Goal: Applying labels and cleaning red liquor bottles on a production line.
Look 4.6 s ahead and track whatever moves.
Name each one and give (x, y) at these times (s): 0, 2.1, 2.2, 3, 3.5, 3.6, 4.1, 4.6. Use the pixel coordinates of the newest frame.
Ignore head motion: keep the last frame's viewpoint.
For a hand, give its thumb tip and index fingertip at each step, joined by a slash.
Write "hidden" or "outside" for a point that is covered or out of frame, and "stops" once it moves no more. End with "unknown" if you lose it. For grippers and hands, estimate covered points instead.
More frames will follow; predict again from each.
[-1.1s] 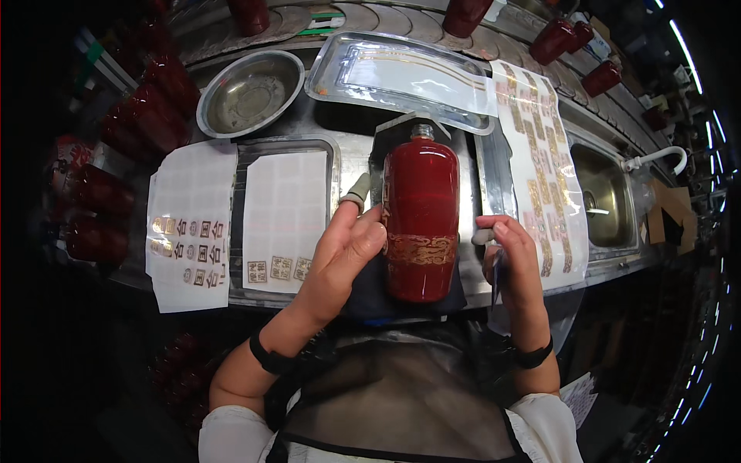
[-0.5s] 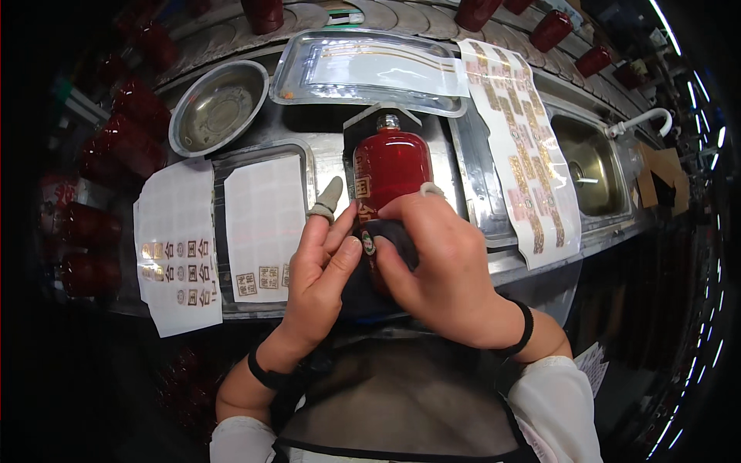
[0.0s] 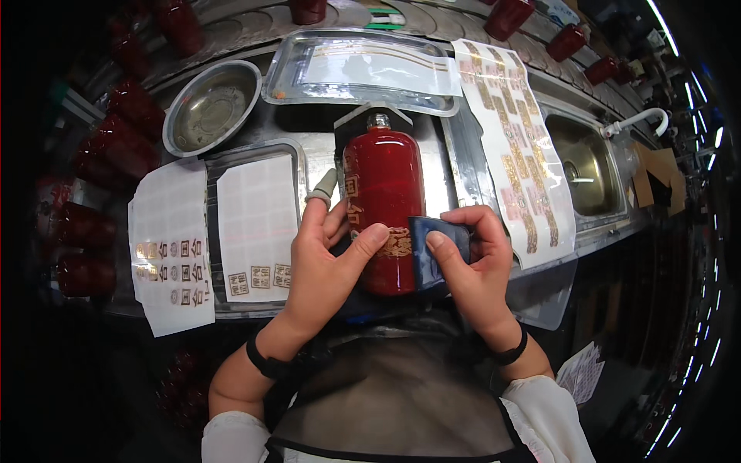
blue squeegee card: (438, 250) (449, 244) (440, 245) (425, 277) (404, 259) (419, 257) (469, 183) (457, 99)
left hand: (382, 229)/(346, 175) (371, 285)/(365, 224) (371, 283)/(359, 220) (379, 287)/(372, 209) (387, 282)/(376, 199) (389, 285)/(392, 210) (392, 300)/(377, 223) (340, 278)/(295, 203)
right hand: (432, 236)/(445, 221) (435, 268)/(438, 255) (432, 267)/(434, 253) (428, 281)/(422, 269) (418, 284)/(407, 271) (422, 280)/(414, 266) (474, 170)/(471, 157) (441, 73)/(456, 84)

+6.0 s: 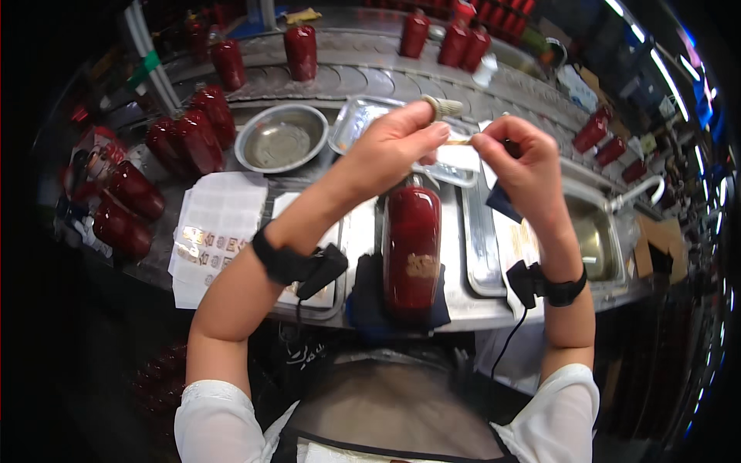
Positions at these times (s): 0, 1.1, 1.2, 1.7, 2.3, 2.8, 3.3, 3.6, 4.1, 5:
blue squeegee card: (505, 201) (455, 360) (454, 357) (458, 343) hidden hidden hidden hidden hidden hidden
thin gold strip decal: (456, 140) (414, 320) (409, 313) (410, 302) (415, 302) (412, 302) stops
left hand: (446, 130)/(454, 131) (394, 321)/(398, 268) (387, 313)/(384, 263) (367, 290)/(360, 248) (403, 298)/(384, 241) (399, 298)/(381, 241) (396, 296)/(380, 243) (386, 290)/(377, 247) (383, 291)/(374, 247) (379, 330)/(387, 296)
right hand: (479, 140)/(483, 146) (430, 326)/(434, 322) (432, 318)/(437, 316) (441, 304)/(445, 307) (419, 301)/(443, 301) (419, 299)/(442, 299) (419, 299)/(441, 299) (422, 298)/(442, 299) (419, 298)/(443, 299) (427, 296)/(445, 298)

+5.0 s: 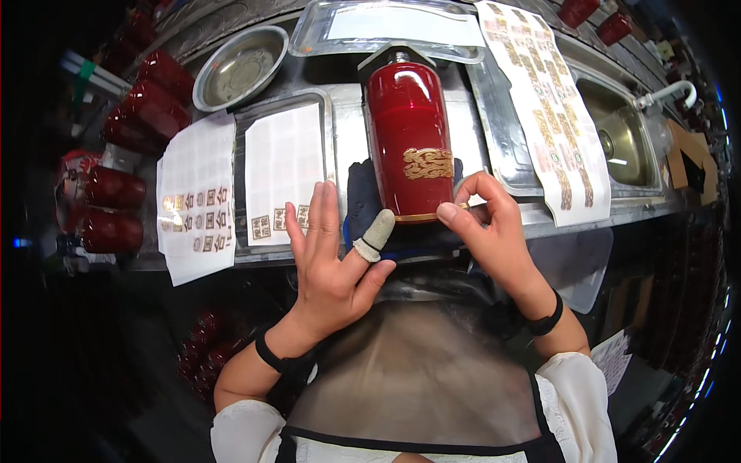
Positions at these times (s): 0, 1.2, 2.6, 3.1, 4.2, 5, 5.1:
thin gold strip decal: (417, 218) (422, 218) (430, 218) (440, 215) (424, 219) stops
left hand: (386, 261)/(387, 216) (397, 226)/(389, 164) (386, 244)/(394, 213) (424, 220)/(433, 169) (408, 222)/(409, 168) (418, 229)/(440, 209) (428, 221)/(446, 191)
right hand: (441, 208)/(465, 207) (460, 216)/(468, 218) stops

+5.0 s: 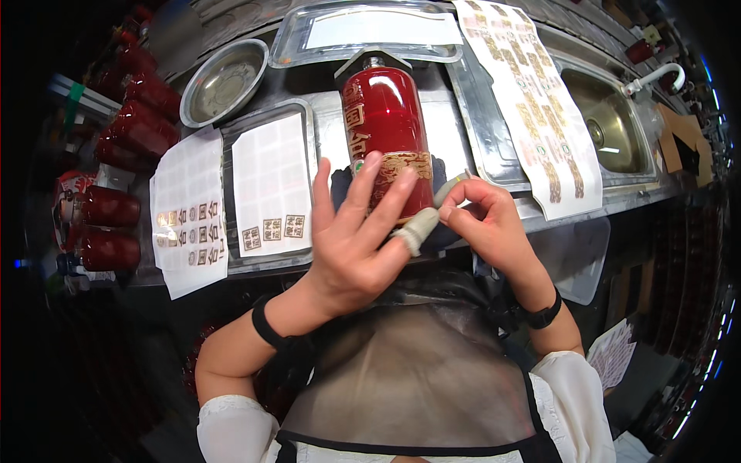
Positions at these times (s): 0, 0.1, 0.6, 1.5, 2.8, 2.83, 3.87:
left hand: (402, 231)/(421, 210) (412, 223)/(426, 192) (371, 242)/(375, 215) (375, 244)/(376, 210) (370, 243)/(376, 215) (370, 242)/(378, 214) (373, 241)/(387, 215)
right hand: (442, 210)/(447, 214) (441, 213)/(445, 216) (441, 212)/(446, 217) (439, 212)/(445, 216) (415, 219)/(441, 205) (417, 219)/(440, 207) (418, 210)/(441, 208)

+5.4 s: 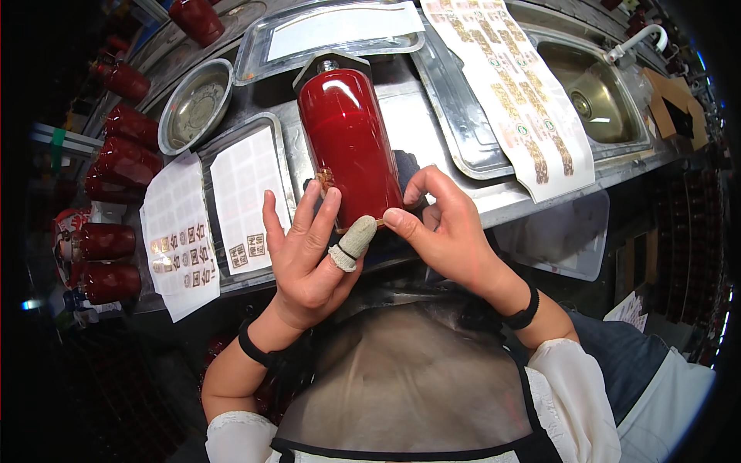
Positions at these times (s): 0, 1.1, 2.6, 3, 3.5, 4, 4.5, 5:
thin gold strip decal: (380, 222) hidden (364, 229) stops
square gold character decal: (237, 256) (237, 256) (237, 256) (237, 256) (237, 256) (231, 231) (230, 226) (224, 197)
left hand: (350, 246)/(361, 222) (411, 235)/(422, 210) (229, 233)/(224, 211) (182, 235)/(166, 215) (211, 231)/(192, 208) (233, 226)/(213, 215) (231, 225)/(214, 213) (233, 193)/(220, 161)
right hand: (388, 214)/(413, 206) (450, 215)/(446, 202) (484, 183)/(482, 175) (469, 187)/(469, 177) (455, 187)/(455, 174) (447, 193)/(446, 180) (411, 212)/(415, 161) (387, 227)/(369, 135)

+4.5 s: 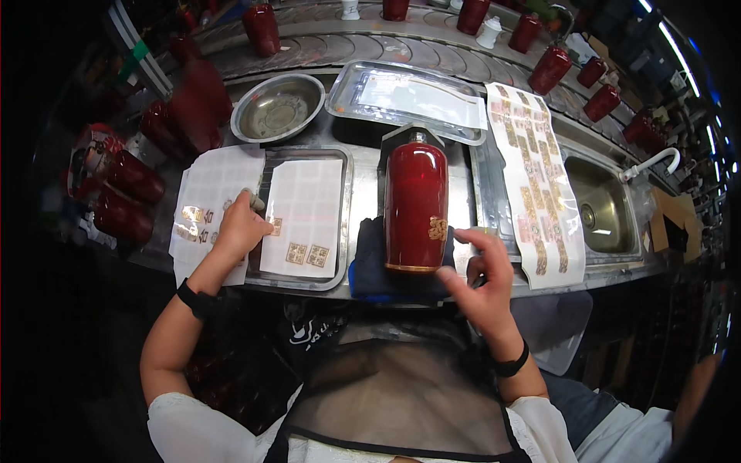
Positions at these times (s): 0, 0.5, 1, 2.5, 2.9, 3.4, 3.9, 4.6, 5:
blue squeegee card: hidden hidden hidden hidden hidden hidden hidden (483, 204) (447, 180)
square gold character decal: (274, 227) (320, 204) (414, 198) (418, 190) stops
left hand: (269, 227)/(258, 210) (310, 202)/(311, 171) (416, 190)/(431, 158) unknown
right hand: (445, 269)/(461, 232) (419, 275)/(437, 203) (428, 207)/(451, 166) (427, 191)/(448, 166) (428, 191)/(447, 166) (427, 188)/(446, 165) (427, 186)/(447, 164) (497, 162)/(480, 166) (441, 179)/(446, 162)

